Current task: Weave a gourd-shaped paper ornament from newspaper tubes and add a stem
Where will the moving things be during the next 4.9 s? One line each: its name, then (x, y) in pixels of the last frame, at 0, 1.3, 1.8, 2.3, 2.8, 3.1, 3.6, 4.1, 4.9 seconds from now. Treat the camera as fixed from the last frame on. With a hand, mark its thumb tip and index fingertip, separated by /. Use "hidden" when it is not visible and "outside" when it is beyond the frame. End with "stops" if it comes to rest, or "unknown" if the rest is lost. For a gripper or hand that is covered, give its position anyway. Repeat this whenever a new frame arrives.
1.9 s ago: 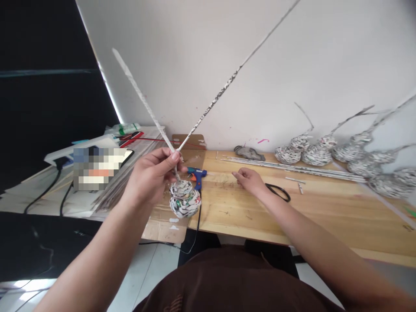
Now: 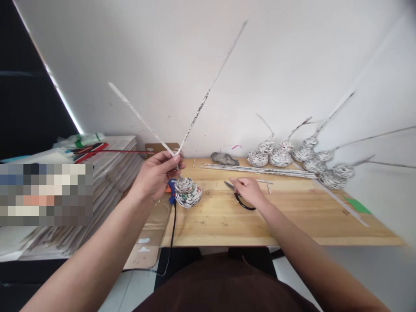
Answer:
woven newspaper gourd with stem: (187, 192) (183, 203) (179, 202) (138, 242) (131, 255) (133, 256) (134, 255) (86, 301) (115, 306)
black scissors: (240, 197) (240, 197) (240, 197) (240, 197) (240, 197) (240, 197) (240, 197) (238, 200) (234, 205)
left hand: (183, 158)/(176, 161) (176, 172)/(172, 170) (180, 168)/(177, 170) (162, 193)/(163, 189) (168, 200)/(171, 193) (173, 199)/(175, 191) (170, 200)/(172, 199) (143, 216)/(144, 225) (149, 229)/(151, 232)
right hand: (230, 180)/(236, 191) (273, 184)/(276, 191) (266, 183)/(262, 183) (219, 175)/(214, 167) (211, 154)/(214, 161) (220, 150)/(218, 158) (231, 151)/(232, 162) (215, 165)/(216, 181) (234, 212)/(235, 211)

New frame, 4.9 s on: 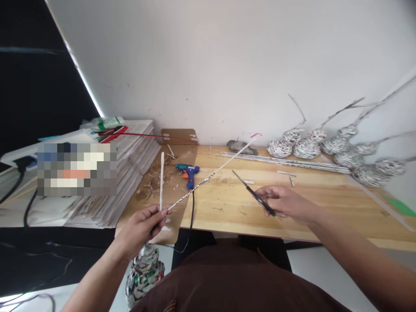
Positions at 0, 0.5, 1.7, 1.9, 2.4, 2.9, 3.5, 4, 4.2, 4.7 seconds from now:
woven newspaper gourd with stem: (145, 275) (145, 274) (147, 268) (149, 266) (150, 265) (136, 272) (116, 245) (177, 157) (196, 145) (202, 156)
black scissors: (256, 195) (232, 205) (234, 205) (234, 204) (235, 205) (249, 200) stops
blue hot glue gun: (189, 173) (189, 173) (189, 173) (189, 173) (189, 173) (189, 173) (188, 172) (242, 154) (263, 146) (258, 164)
left hand: (171, 211)/(171, 214) (170, 213)/(171, 221) (175, 214)/(172, 225) (178, 213)/(175, 222) (174, 212)/(172, 219) (154, 220)/(154, 226) (126, 192)/(131, 194) (179, 132)/(178, 132) (194, 138)/(193, 138) (199, 169)/(207, 161)
right hand: (256, 202)/(255, 201) (221, 208)/(237, 218) (220, 204)/(236, 215) (221, 204)/(237, 214) (222, 205)/(240, 212) (251, 199)/(252, 199) (182, 178)/(191, 179) (228, 162)/(234, 165) (248, 153)/(248, 157) (251, 170)/(234, 175)

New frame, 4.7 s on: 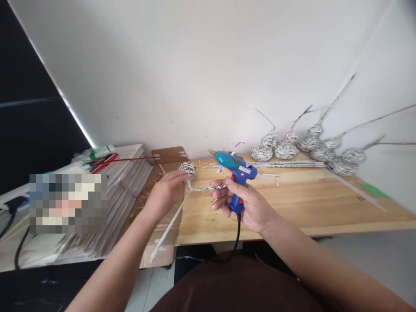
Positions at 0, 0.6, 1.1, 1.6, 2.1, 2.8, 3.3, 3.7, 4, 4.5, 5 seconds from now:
blue hot glue gun: (237, 172) (279, 207) (285, 226) (282, 225) (282, 225) (284, 224) (281, 225) (280, 225) stops
left hand: (186, 183)/(194, 175) (225, 205)/(224, 199) (225, 208)/(229, 202) (224, 208)/(229, 203) (226, 207)/(230, 204) (225, 207)/(230, 204) (224, 206)/(227, 206) (223, 208)/(227, 204) (222, 209)/(228, 204) (222, 209)/(227, 204) (225, 211)/(228, 205)
right hand: (225, 178)/(213, 184) (264, 219)/(257, 217) (278, 240)/(276, 248) (276, 239)/(271, 241) (276, 240)/(271, 245) (277, 238)/(277, 247) (275, 238)/(274, 247) (274, 238)/(275, 247) (274, 241)/(276, 250) (273, 238)/(273, 247) (272, 239)/(270, 245)

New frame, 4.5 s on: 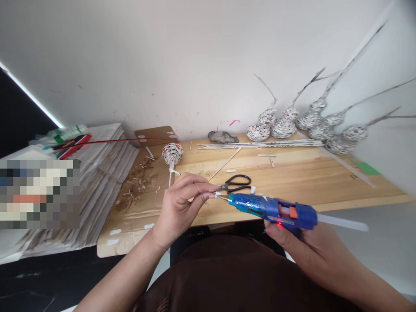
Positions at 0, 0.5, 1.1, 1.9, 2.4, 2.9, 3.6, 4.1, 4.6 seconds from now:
blue hot glue gun: (273, 211) (274, 210) (279, 209) (281, 207) (267, 217) (283, 216) (280, 211) (269, 207) (263, 207)
right hand: (268, 225)/(267, 232) (268, 225)/(264, 231) (270, 223)/(270, 230) (269, 220)/(268, 225) (255, 226)/(271, 232) (268, 225)/(281, 232) (264, 222)/(270, 227) (260, 220)/(265, 225) (258, 218)/(264, 224)

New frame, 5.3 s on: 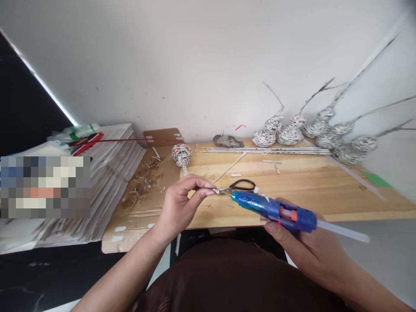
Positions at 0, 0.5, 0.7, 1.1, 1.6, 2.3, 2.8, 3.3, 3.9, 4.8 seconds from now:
blue hot glue gun: (274, 211) (271, 213) (276, 212) (272, 213) (270, 210) (262, 169) (263, 167) (262, 167) (275, 193) (237, 152)
left hand: (213, 190)/(214, 190) (213, 191)/(213, 191) (213, 191)/(213, 190) (214, 191)/(215, 189) (211, 191)/(214, 191) (218, 183)/(220, 179) (225, 186)/(226, 184) (223, 185)/(223, 185) (215, 185)/(214, 181) (230, 150)/(229, 148)
right hand: (265, 222)/(267, 226) (262, 225)/(266, 231) (266, 223)/(269, 228) (263, 225)/(264, 229) (262, 223)/(259, 222) (236, 187)/(241, 180) (231, 187)/(238, 176) (234, 185)/(238, 178) (261, 203)/(254, 206) (214, 161)/(223, 160)

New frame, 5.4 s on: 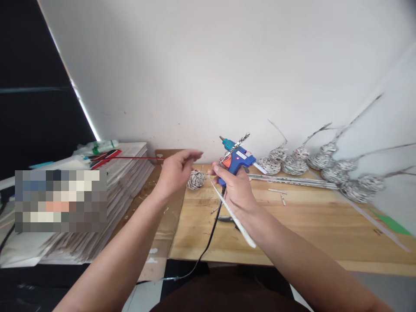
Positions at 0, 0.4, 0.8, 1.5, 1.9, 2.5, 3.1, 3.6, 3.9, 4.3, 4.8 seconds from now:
woven newspaper gourd with stem: (196, 180) (202, 180) (233, 169) (334, 163) (325, 168) (324, 170) (317, 169) stops
blue hot glue gun: (235, 159) (241, 160) (302, 209) (333, 227) (333, 226) (331, 224) (328, 224) (286, 216) (275, 211) (223, 200) (218, 206)
thin newspaper tube length: (239, 201) (239, 201) (239, 201) (239, 201) (239, 201) (239, 201) (239, 201) (235, 192) (214, 171) (167, 176) (122, 225)
left hand: (198, 163)/(205, 156) (202, 173)/(203, 171) (234, 157)/(229, 158) (344, 159)/(335, 162) (323, 154)/(323, 149) (319, 167)/(323, 161) (275, 163)/(268, 168) (219, 208)/(216, 208) (217, 194)/(215, 200) (197, 203)/(197, 209) (187, 250)/(197, 236)
right hand: (213, 164)/(221, 162) (223, 165)/(229, 163) (291, 207)/(286, 211) (325, 227)/(313, 224) (324, 227)/(313, 225) (324, 226)/(312, 223) (317, 226)/(311, 224) (277, 222)/(274, 219) (257, 218)/(259, 214) (203, 214)/(211, 207) (197, 228)/(204, 218)

